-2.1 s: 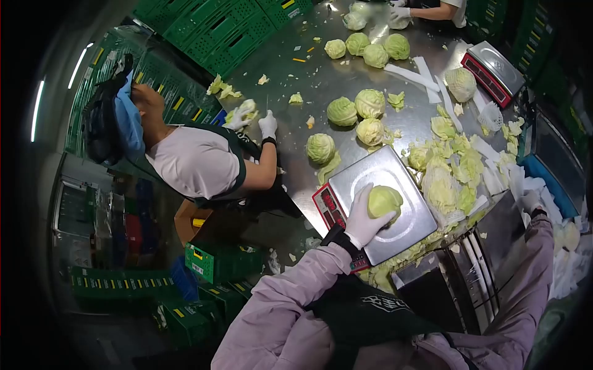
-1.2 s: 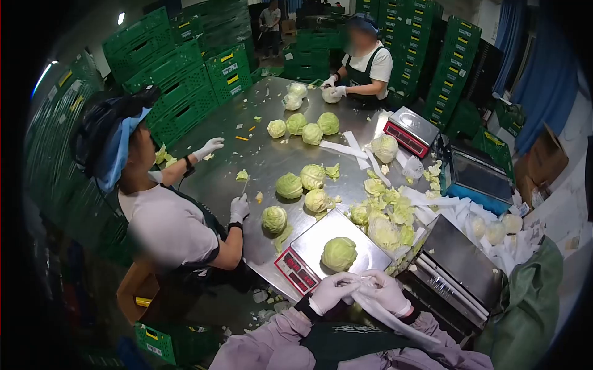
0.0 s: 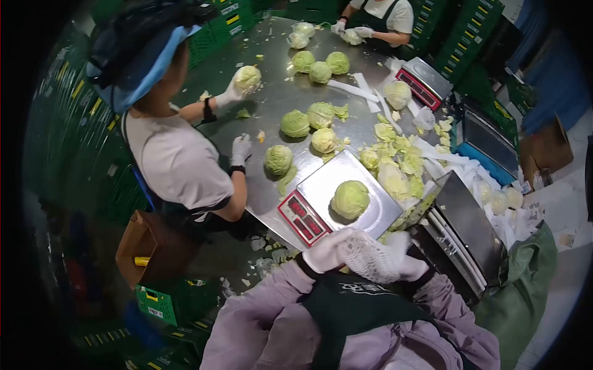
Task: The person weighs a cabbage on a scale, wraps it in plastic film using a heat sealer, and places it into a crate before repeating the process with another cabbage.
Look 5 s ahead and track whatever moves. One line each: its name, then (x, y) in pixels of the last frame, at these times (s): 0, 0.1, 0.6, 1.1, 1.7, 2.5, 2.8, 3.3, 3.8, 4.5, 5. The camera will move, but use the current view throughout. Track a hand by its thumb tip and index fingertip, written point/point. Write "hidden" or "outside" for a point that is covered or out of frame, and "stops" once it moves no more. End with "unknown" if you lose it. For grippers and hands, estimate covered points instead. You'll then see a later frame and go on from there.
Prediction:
small pale cabbage: (350, 200) (350, 200) (352, 207) (365, 249) (358, 207) (367, 222) stops
small green cabbage: (278, 160) (278, 160) (278, 160) (278, 160) (278, 160) (277, 157) (300, 150) (337, 189) stops
white foam net sleeve: (372, 258) (366, 255) (358, 205) (367, 248) (361, 202) (370, 221) stops
white foam net sleeve: hidden hidden hidden hidden hidden (421, 144) (437, 124) (443, 225) (415, 251) (357, 223) (344, 198)
left hand: (353, 237)/(371, 239) (351, 245)/(367, 239) (333, 194)/(340, 201) (339, 219)/(355, 215) (367, 218)/(354, 187) (287, 153)/(263, 153) (310, 154)/(288, 140) (347, 203)/(328, 175) (353, 228)/(349, 206) (329, 207)/(342, 203) (323, 210)/(322, 206)
right hand: (371, 256)/(364, 252) (378, 247)/(374, 243) (371, 193)/(366, 191) (375, 229)/(361, 228) (388, 198)/(379, 200) (427, 157)/(430, 156) (443, 126)/(440, 122) (435, 181)/(422, 170) (397, 216)/(395, 211) (377, 223)/(362, 223) (356, 187)/(358, 182)

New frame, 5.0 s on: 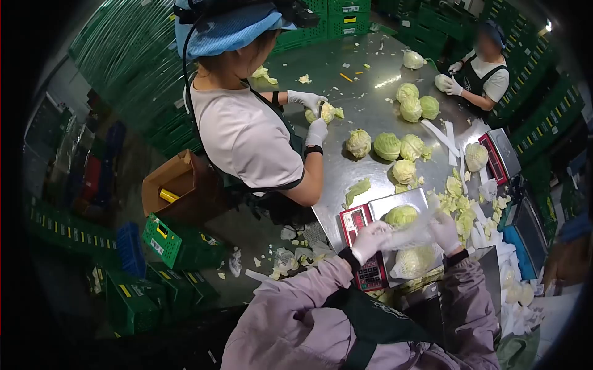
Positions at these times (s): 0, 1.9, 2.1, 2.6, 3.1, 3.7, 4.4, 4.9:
small pale cabbage: (414, 260) (423, 260) (413, 251) (467, 296) (496, 316) (495, 308) (486, 309) (486, 309)
small green cabbage: (401, 218) (448, 331) (444, 334) (495, 325) (517, 291) (506, 287) (507, 296) (507, 298)
white foam net sleeve: (415, 262) (426, 257) (415, 250) (469, 291) (494, 319) (491, 311) (482, 309) (482, 309)
white foam net sleeve: (410, 231) (452, 327) (448, 331) (498, 322) (515, 293) (507, 286) (507, 298) (507, 300)
left hand: (390, 234)/(390, 230) (422, 273)/(433, 235) (421, 259)/(423, 233) (474, 308)/(486, 282) (495, 323)/(507, 306) (510, 296)/(517, 269) (505, 298)/(515, 278) (469, 295)/(472, 304)
right hand: (424, 226)/(425, 223) (452, 331)/(459, 321) (455, 347)/(461, 330) (505, 335)/(506, 321) (525, 298)/(522, 288) (516, 290)/(511, 282) (514, 307)/(509, 301) (473, 354)/(473, 349)

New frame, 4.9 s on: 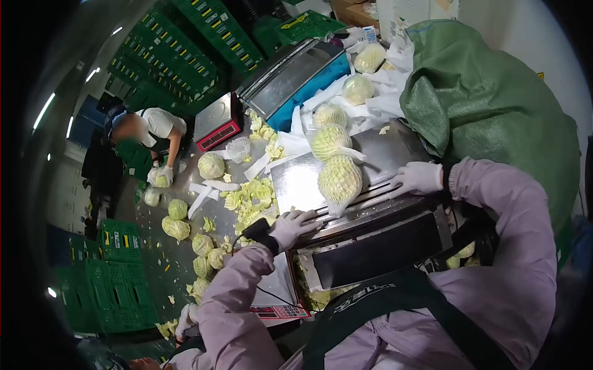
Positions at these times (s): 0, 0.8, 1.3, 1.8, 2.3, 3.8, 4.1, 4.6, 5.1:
small pale cabbage: (339, 181) (339, 181) (339, 177) (342, 178) (342, 169) (380, 297) (343, 312) (325, 345) (308, 342)
small green cabbage: (331, 143) (331, 143) (323, 144) (327, 145) (322, 142) (363, 266) (332, 282) (355, 335) (353, 344)
white foam net sleeve: (339, 185) (339, 185) (340, 178) (341, 180) (341, 171) (378, 298) (339, 315) (319, 347) (306, 344)
white foam net sleeve: (333, 144) (333, 144) (322, 144) (325, 144) (320, 142) (359, 268) (326, 285) (341, 341) (338, 351)
clear plastic film: (357, 201) (318, 128) (335, 171) (341, 163) (338, 158) (375, 278) (359, 286) (328, 337) (334, 341)
left hand: (303, 229)/(318, 221) (255, 152)/(254, 140) (333, 197)/(327, 171) (302, 148)/(307, 170) (332, 181)/(303, 148) (350, 290)/(355, 289) (336, 300)/(350, 298) (323, 348)/(343, 320) (295, 337)/(319, 332)
right hand: (407, 191)/(397, 194) (351, 103)/(332, 90) (349, 162)/(338, 136) (358, 142)/(360, 156) (341, 170)/(329, 150) (399, 279)/(401, 285) (403, 273)/(402, 281) (262, 316)/(270, 311) (319, 320)/(329, 320)

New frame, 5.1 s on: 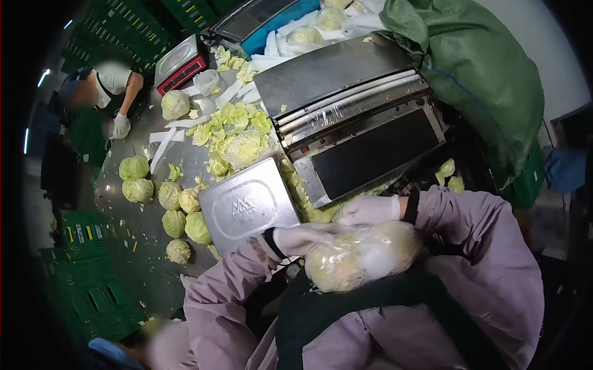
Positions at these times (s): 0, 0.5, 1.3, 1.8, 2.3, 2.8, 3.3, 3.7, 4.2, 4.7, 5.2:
small pale cabbage: (334, 266) (365, 209) (347, 11) (326, 14) hidden hidden hidden hidden hidden hidden hidden
small green cabbage: (392, 247) (418, 219) (337, 10) (320, 14) hidden hidden hidden hidden hidden hidden hidden
large green cabbage: (198, 227) (198, 227) (198, 227) (198, 227) (184, 242) (224, 226) (239, 217) (236, 221) stops
white foam net sleeve: (335, 266) (375, 205) hidden hidden hidden hidden hidden hidden hidden hidden hidden
white foam net sleeve: (389, 249) (422, 214) hidden hidden hidden hidden hidden hidden hidden hidden hidden
clear plastic film: (363, 256) (391, 214) (344, 10) (324, 14) hidden hidden hidden hidden hidden hidden hidden
left hand: (334, 241)/(354, 235) (362, 202)/(359, 175) (287, 238)/(280, 234) (193, 229)/(193, 246) (170, 250)/(178, 239) (207, 240)/(225, 232) (238, 230)/(211, 226) (250, 229)/(213, 218) (250, 234)/(214, 223) (250, 233)/(214, 222) (247, 229)/(210, 226)
right hand: (345, 224)/(355, 223) (391, 176)/(377, 197) outside outside (246, 107)/(239, 101) (224, 221)/(212, 206) (250, 199)/(245, 196) (239, 204)/(240, 206) (235, 206)/(236, 207) (248, 210)/(252, 213) (278, 207)/(277, 209)

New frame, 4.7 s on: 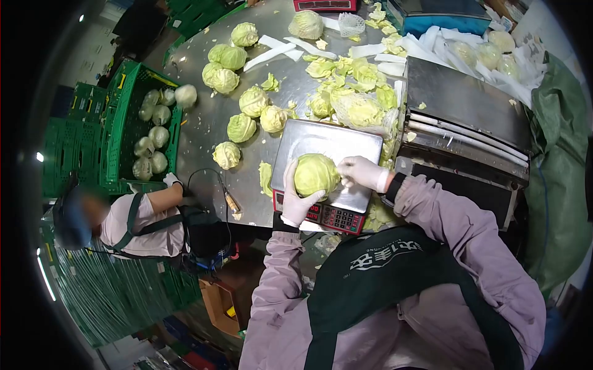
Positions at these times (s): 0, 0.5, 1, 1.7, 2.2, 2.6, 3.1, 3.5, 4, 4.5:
large green cabbage: (316, 177) (316, 174) (314, 178) (314, 178) (314, 178) (317, 173) (350, 190) (402, 178) (456, 172) (423, 188)
left hand: (325, 194)/(297, 161) (326, 189)/(292, 162) (422, 365)/(481, 282) (386, 351)/(420, 294) outside/(380, 350) (330, 192)/(280, 173) (359, 209)/(331, 183) (399, 194)/(382, 171) (443, 192)/(451, 166) (385, 172)/(410, 152)
right hand: (336, 171)/(336, 176) (370, 191)/(366, 191) (372, 197)/(370, 196) (373, 214)/(369, 211) (365, 224)/(361, 220) (372, 215)/(367, 210) (366, 199)/(366, 169) (420, 201)/(423, 155) (474, 204)/(481, 158) (476, 216)/(477, 189)

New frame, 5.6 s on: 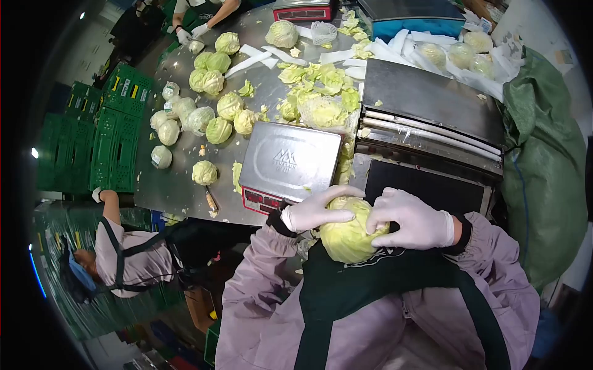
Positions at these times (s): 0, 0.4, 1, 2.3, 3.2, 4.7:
large green cabbage: (350, 230) (340, 229) (322, 233) (301, 217) (295, 197) (321, 227)
outer cabbage leaf: hidden hidden hidden (370, 221) (320, 211) hidden
left hand: (351, 215)/(360, 197) (335, 216)/(346, 201) (319, 214)/(325, 205) (277, 197)/(302, 191) (263, 186)/(289, 176) (318, 235)/(301, 202)
right hand: (379, 241)/(377, 229) (387, 240)/(385, 233) (340, 240)/(330, 224) (364, 215)/(364, 215) (341, 220)/(341, 217) (351, 222)/(329, 200)

